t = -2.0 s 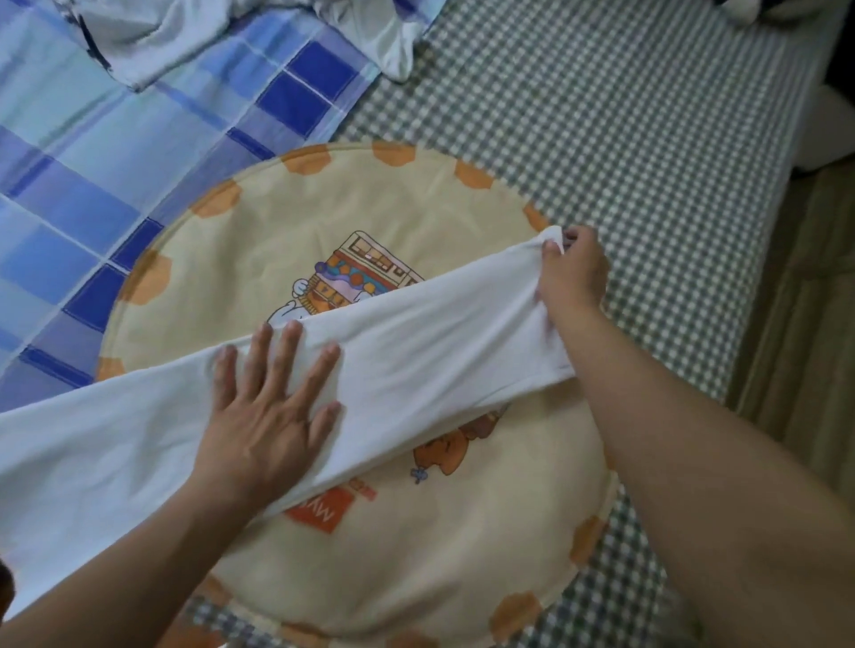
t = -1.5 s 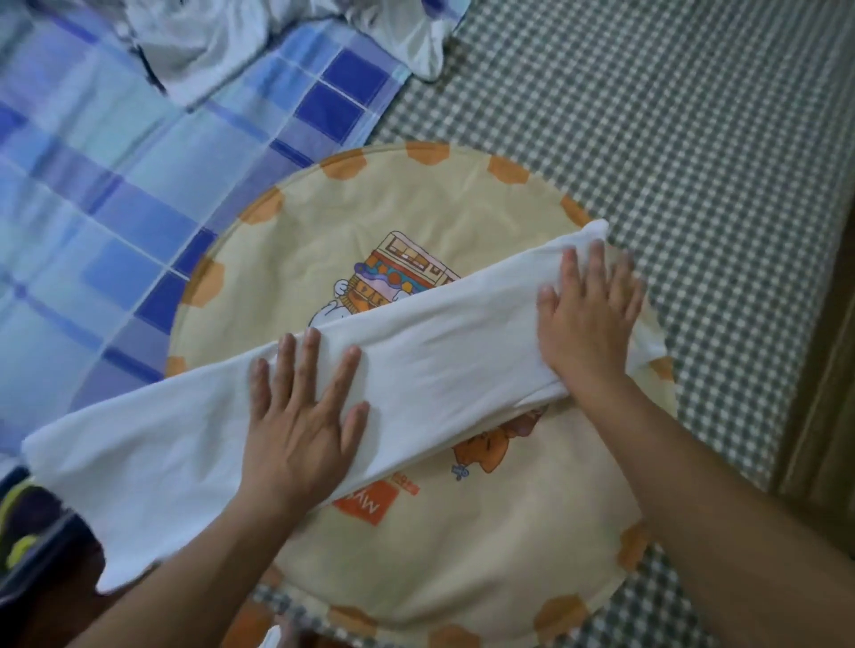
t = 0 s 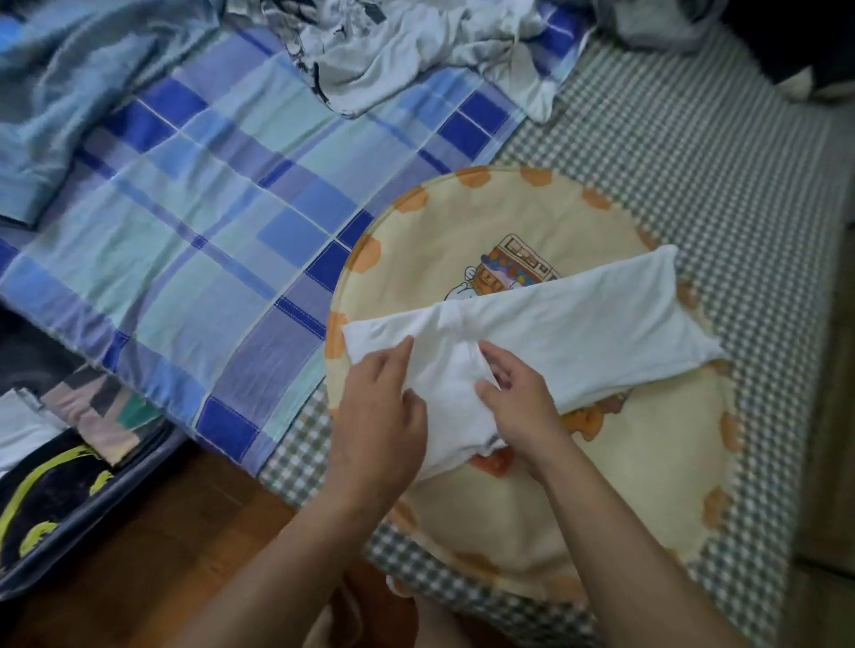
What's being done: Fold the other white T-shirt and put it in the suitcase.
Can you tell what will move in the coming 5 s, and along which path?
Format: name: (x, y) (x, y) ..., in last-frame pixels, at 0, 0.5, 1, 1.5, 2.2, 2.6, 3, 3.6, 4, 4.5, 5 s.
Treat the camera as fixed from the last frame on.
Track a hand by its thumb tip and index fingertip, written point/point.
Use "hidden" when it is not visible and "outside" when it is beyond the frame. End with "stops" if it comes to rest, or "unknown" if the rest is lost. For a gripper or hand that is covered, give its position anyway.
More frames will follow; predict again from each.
plain white T-shirt: (514, 354) (541, 351) (522, 352) (532, 351) (493, 366) (493, 370) (494, 370) (593, 339) (569, 348) (590, 343) (550, 344)
left hand: (405, 388)/(404, 332) (453, 374)/(451, 326) (497, 416)/(480, 369) (504, 374)/(495, 334) (418, 379)/(383, 338) (408, 380)/(371, 335) (400, 390)/(377, 376) (598, 321)/(585, 264) (553, 316)/(549, 279) (566, 310)/(575, 276) (541, 361)/(508, 364)
right hand: (480, 380)/(476, 339) (469, 404)/(466, 361) (686, 329)/(708, 319) (666, 300)/(659, 286) (559, 302)/(561, 263) (527, 272)/(529, 294) (521, 326)/(523, 289) (618, 316)/(611, 271) (618, 304)/(620, 275) (642, 318)/(642, 291) (590, 316)/(598, 303)

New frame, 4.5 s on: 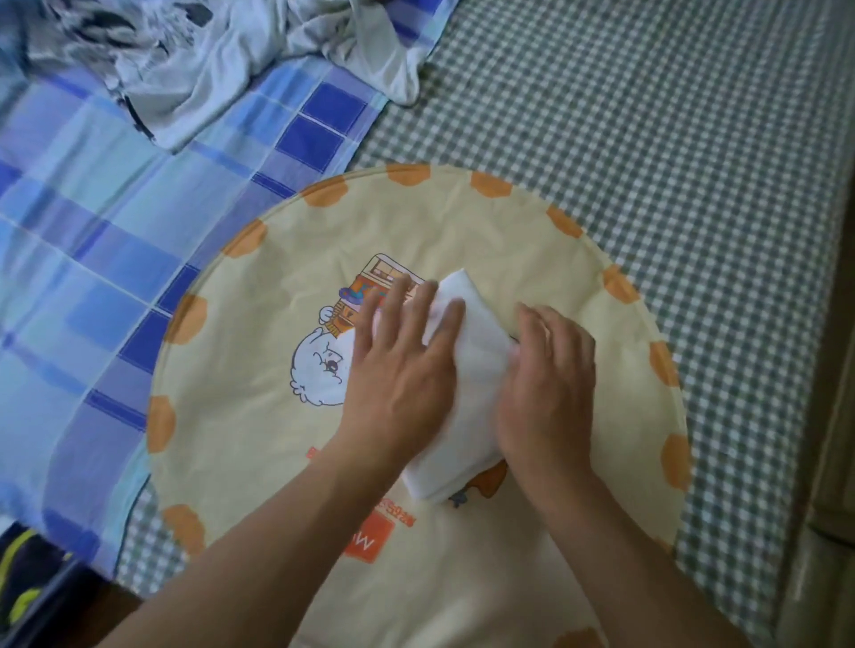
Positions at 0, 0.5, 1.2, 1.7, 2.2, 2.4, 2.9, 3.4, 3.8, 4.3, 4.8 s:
plain white T-shirt: (461, 387) (431, 385) (273, 452) (268, 442) (280, 442) (273, 444) (276, 448) outside outside outside outside
left hand: (431, 347)/(440, 302) (403, 418)/(379, 418) (175, 450)/(167, 455) (140, 420)/(149, 418) (178, 420)/(180, 421) (224, 411)/(189, 363) (248, 447)/(194, 405) outside outside outside outside
right hand: (520, 348)/(522, 309) (482, 339)/(503, 315) (313, 373)/(351, 355) (339, 380)/(352, 389) (363, 371)/(363, 369) (285, 379)/(282, 327) (323, 429)/(332, 372) outside outside (16, 504)/outside outside

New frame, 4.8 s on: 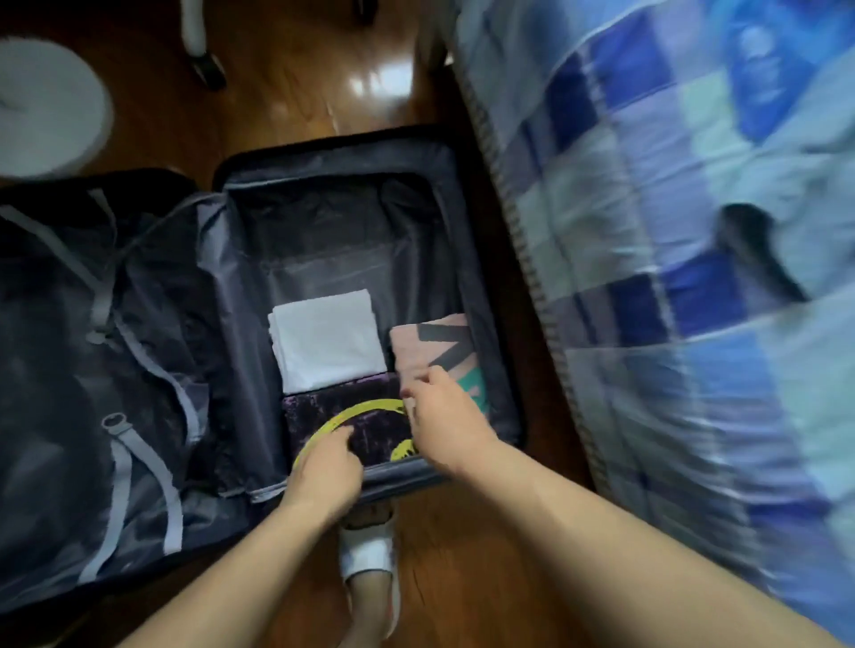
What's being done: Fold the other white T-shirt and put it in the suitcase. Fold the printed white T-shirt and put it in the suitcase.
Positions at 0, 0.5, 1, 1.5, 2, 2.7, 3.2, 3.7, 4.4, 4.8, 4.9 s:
left hand: (343, 454)/(349, 424) outside outside outside unknown
right hand: (418, 414)/(406, 393) outside outside outside unknown

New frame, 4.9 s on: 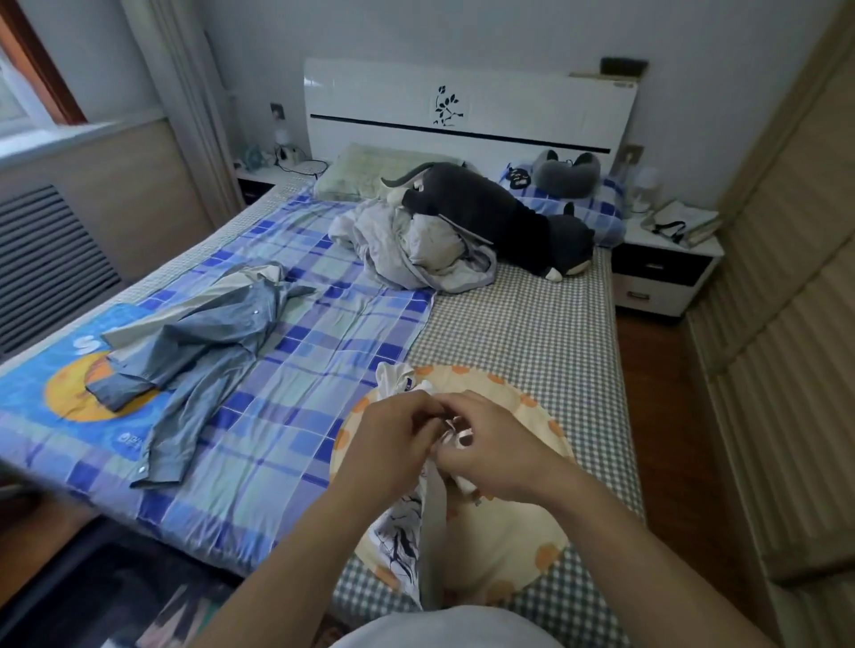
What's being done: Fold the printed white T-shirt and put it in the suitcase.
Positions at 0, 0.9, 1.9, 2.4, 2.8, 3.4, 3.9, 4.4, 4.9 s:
white T-shirt with printed faces: (421, 488) (438, 411) (344, 482) (353, 539) (436, 291) (430, 289) (408, 419) (380, 434) (393, 436)
left hand: (435, 422)/(448, 419) (276, 459)/(285, 455) (151, 489)/(154, 480) (159, 538)/(176, 533) (273, 102)/(275, 83) (259, 268)/(270, 257) (266, 428)/(271, 423) (243, 495)/(236, 489) (379, 587)/(379, 608)
right hand: (434, 443)/(412, 410) (643, 327)/(631, 331) (542, 615)/(532, 578) unknown

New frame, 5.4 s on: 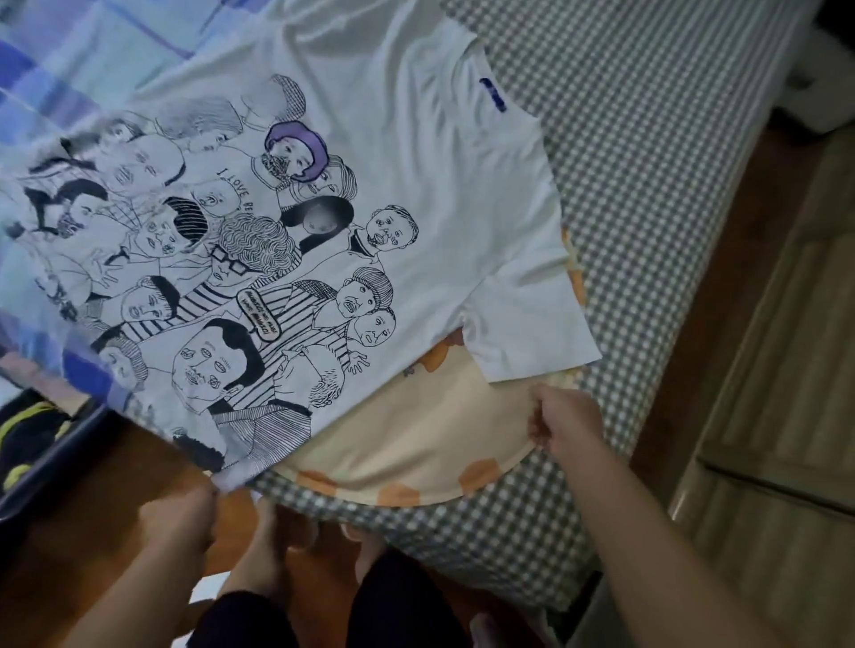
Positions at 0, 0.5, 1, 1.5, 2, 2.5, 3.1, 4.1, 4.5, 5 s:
white T-shirt with printed faces: (301, 227) (310, 227) (290, 234) (300, 267) (286, 259) (293, 214) (314, 263) (325, 265) (303, 253) (292, 247)
left hand: (215, 489)/(204, 507) (354, 441)/(336, 411) (235, 469)/(234, 463) (194, 549)/(201, 536) (59, 499)/(61, 499) (139, 398)/(165, 405) (155, 476)/(153, 472) (195, 375)/(204, 365) (94, 422)/(107, 402) (212, 384)/(191, 371)
right hand: (539, 395)/(534, 397) (571, 333)/(580, 343) (573, 325)/(565, 322) (621, 374)/(631, 375) (598, 253)/(591, 256) (488, 273)/(485, 266) (580, 279)/(572, 291) (502, 200)/(488, 202) (510, 94)/(496, 88) (493, 259)/(504, 233)

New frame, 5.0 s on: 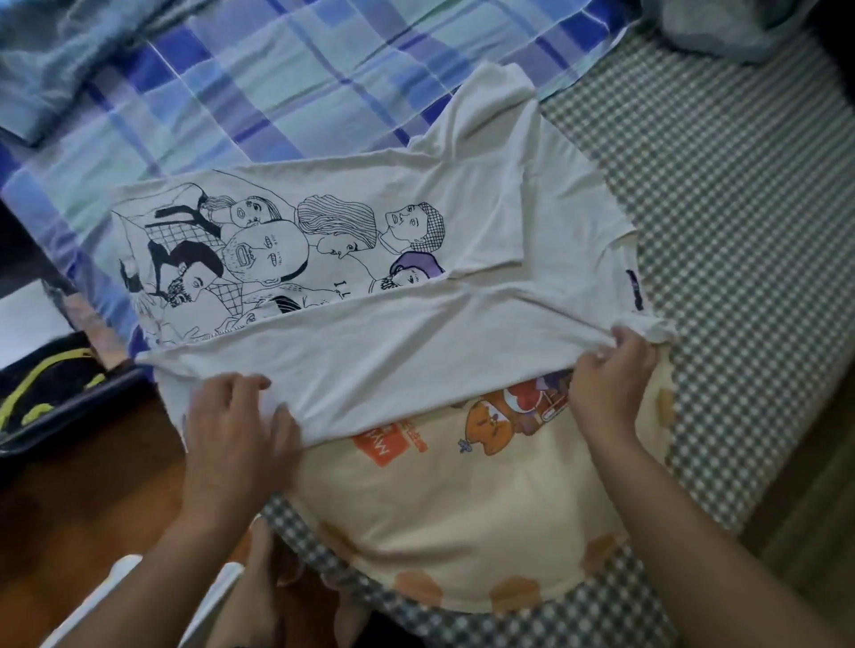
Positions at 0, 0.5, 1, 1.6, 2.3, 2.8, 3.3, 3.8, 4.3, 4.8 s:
white T-shirt with printed faces: (394, 287) (422, 311) (445, 321) (461, 329) (421, 331) (425, 332) (429, 333) (423, 327) (419, 334) (414, 337)
left hand: (276, 406)/(259, 384) (357, 472)/(378, 457) (559, 277)/(521, 254) (526, 223)/(527, 241) (473, 281)/(442, 278) (477, 266)/(467, 262) (456, 386)/(479, 366) (460, 338)/(455, 333) (283, 373)/(259, 372) (174, 373)/(157, 385)
right hand: (593, 357)/(611, 332) (662, 360)/(687, 339) (669, 404)/(670, 397) (697, 407)/(699, 403) (534, 251)/(546, 213) (569, 237)/(567, 227) (635, 382)/(616, 372) (605, 299)/(613, 285) (479, 352)/(490, 316) (479, 351)/(492, 314)

